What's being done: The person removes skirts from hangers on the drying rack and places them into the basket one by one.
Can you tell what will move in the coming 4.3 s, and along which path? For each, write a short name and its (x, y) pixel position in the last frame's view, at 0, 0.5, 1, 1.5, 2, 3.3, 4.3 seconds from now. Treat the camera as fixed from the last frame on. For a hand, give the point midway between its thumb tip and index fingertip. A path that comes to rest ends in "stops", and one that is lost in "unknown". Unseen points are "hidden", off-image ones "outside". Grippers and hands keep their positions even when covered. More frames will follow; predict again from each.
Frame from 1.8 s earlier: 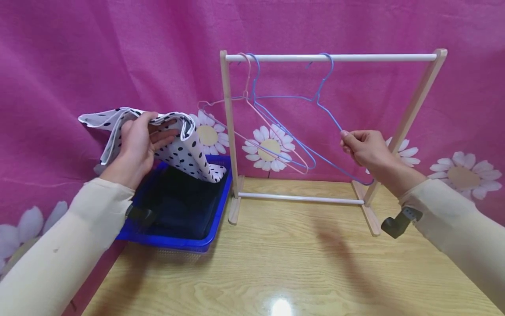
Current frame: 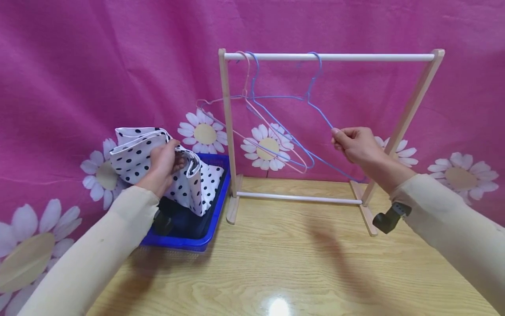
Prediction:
white polka dot skirt: (172, 169) (174, 165) (174, 164) (174, 161) (177, 158) (177, 164) (180, 170)
blue wire hanger: (308, 129) (302, 128) (297, 128) (291, 128) (285, 127) (278, 128) (274, 128)
left hand: (186, 146) (189, 141) (192, 139) (195, 137) (199, 136) (206, 145) (200, 150)
right hand: (332, 137) (326, 135) (322, 135) (317, 134) (312, 133) (305, 135) (301, 135)

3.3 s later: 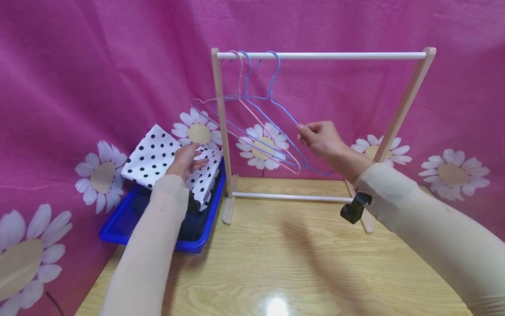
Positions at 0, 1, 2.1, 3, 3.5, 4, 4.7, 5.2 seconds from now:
white polka dot skirt: (172, 164) (175, 170) (173, 176) (179, 181) stops
blue wire hanger: (272, 127) (268, 128) (265, 129) (262, 129) (261, 127) stops
left hand: (201, 145) (195, 150) (194, 187) (195, 192) stops
right hand: (299, 134) (295, 134) (290, 137) (286, 136) (287, 134) stops

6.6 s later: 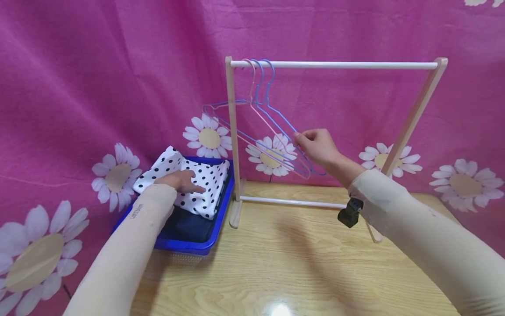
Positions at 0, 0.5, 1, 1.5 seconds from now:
left hand: (204, 182) (213, 175) (225, 173) unknown

